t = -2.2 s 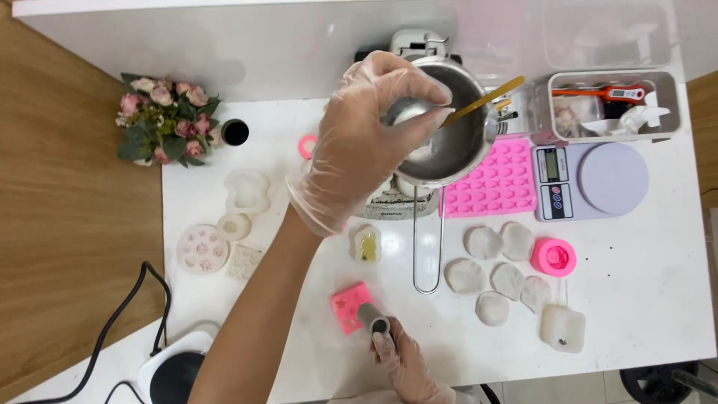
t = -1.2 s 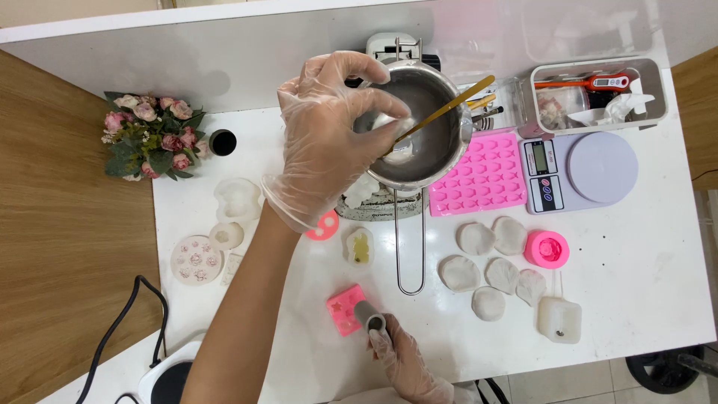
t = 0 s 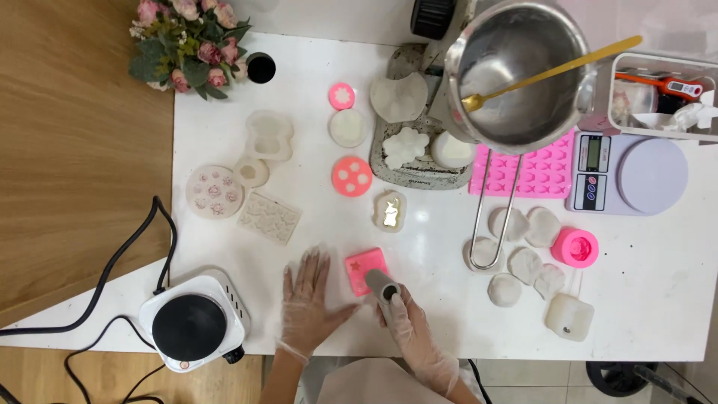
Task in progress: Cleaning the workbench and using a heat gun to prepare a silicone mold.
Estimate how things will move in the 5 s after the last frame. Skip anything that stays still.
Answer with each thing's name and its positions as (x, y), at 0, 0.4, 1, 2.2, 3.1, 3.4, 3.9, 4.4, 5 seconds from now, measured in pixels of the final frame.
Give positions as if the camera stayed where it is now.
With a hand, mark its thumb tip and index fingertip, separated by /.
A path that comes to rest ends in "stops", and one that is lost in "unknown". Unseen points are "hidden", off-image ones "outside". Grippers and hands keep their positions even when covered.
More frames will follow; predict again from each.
grey handheld heat gun: (385, 288) (367, 293) (355, 299) (353, 290) (351, 287) (352, 285) (358, 288) (357, 282) (360, 282)
left hand: (360, 303)/(325, 255) (355, 296)/(331, 249) (349, 296)/(337, 247) stops
right hand: (396, 297)/(378, 295) (372, 301)/(362, 301) (358, 305)/(351, 313) (358, 295)/(354, 304) (354, 291)/(353, 302) (358, 284)/(350, 299) (357, 289)/(352, 298) (355, 287)/(347, 295) (366, 280)/(352, 292)

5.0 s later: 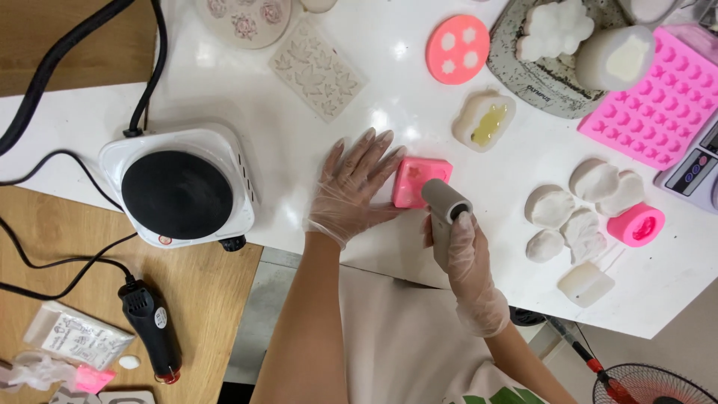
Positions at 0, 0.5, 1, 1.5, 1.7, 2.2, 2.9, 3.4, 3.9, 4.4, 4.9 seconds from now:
grey handheld heat gun: (447, 208) (452, 203) (444, 205) (437, 200) (445, 196) (441, 196) (435, 203) stops
right hand: (462, 210)/(427, 215) (459, 206)/(430, 217) (451, 207)/(429, 226) (451, 203)/(424, 223) (454, 199)/(426, 218) (454, 201)/(424, 213) (447, 202)/(421, 212) stops

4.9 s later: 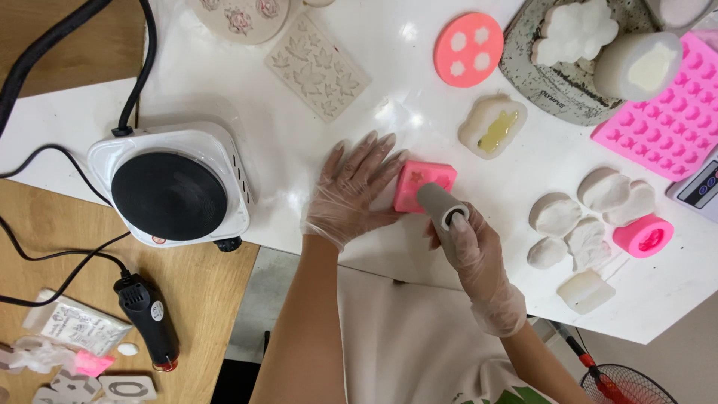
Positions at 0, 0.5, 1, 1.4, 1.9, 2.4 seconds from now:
grey handheld heat gun: (444, 210) (434, 210) (438, 209) (434, 199) (438, 204) (441, 204)

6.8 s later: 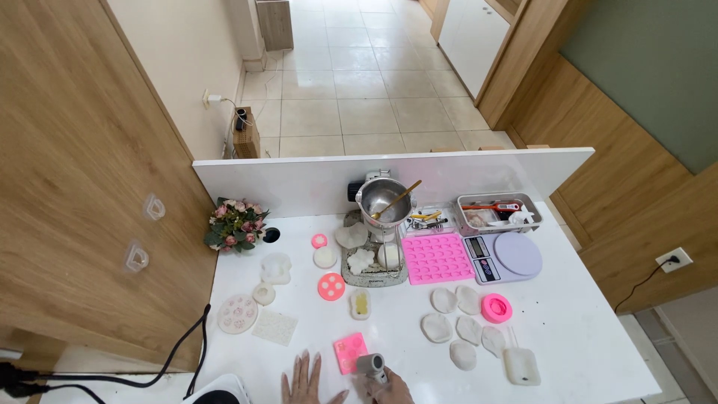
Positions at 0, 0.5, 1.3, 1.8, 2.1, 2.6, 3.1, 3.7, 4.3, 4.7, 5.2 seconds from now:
grey handheld heat gun: (371, 365) (375, 377) (382, 403) (384, 400) outside outside (380, 400) outside (356, 399) (367, 396) (356, 395)

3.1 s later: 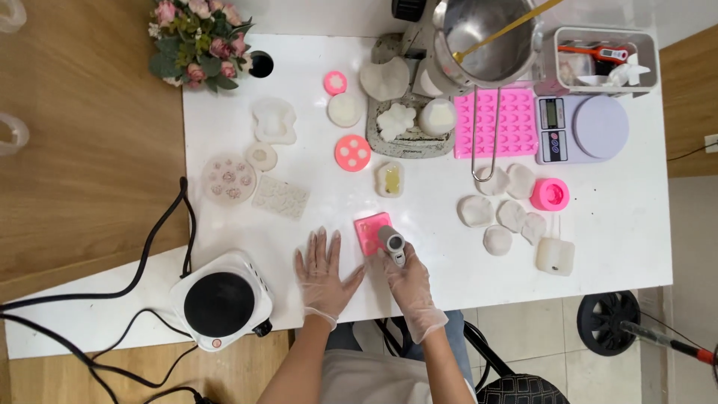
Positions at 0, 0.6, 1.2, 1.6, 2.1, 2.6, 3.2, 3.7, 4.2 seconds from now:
grey handheld heat gun: (393, 242) (390, 252) (366, 239) (378, 236) (366, 235) (361, 240) (354, 240) (364, 235) (356, 235)
left hand: (366, 269)/(339, 234) (365, 266)/(345, 222) (360, 257)/(348, 214) (363, 246)/(348, 207) (358, 250)/(348, 209) (348, 262)/(348, 212) (343, 256)/(346, 213) (351, 251)/(345, 214) (342, 250)/(344, 213)
right hand: (376, 250)/(389, 244) (375, 256)/(388, 255) (348, 243)/(365, 243) (358, 236)/(372, 239) (353, 237)/(365, 235) (351, 239)/(360, 237) (340, 239)/(354, 238) (346, 231)/(361, 232) (341, 231)/(354, 231)

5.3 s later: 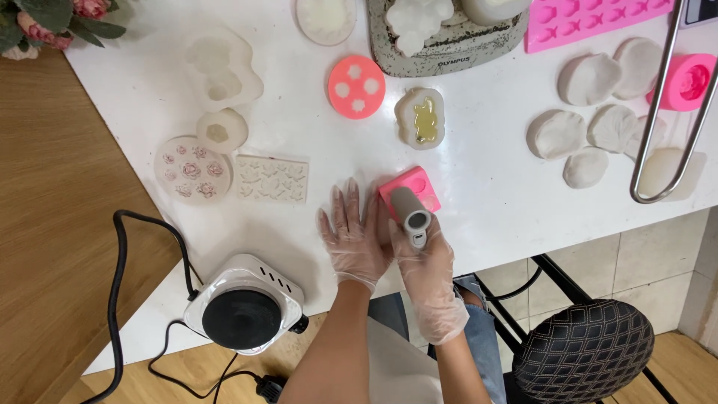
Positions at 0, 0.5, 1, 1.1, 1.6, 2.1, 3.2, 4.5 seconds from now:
grey handheld heat gun: (413, 215) (412, 219) (386, 234) (398, 229) (409, 228) (405, 225) stops
left hand: (393, 223)/(379, 191) (392, 222)/(377, 191) (372, 234)/(371, 193) (382, 234)/(375, 192) (389, 234)/(372, 192) (383, 230)/(372, 192) (388, 229)/(372, 194) (382, 226)/(373, 192)
right hand: (386, 221)/(402, 214) (388, 217)/(401, 212) (362, 236)/(380, 225) (378, 232)/(395, 223) (390, 233)/(404, 224) (385, 232)/(401, 220) (387, 226)/(403, 223) (382, 226)/(400, 225)

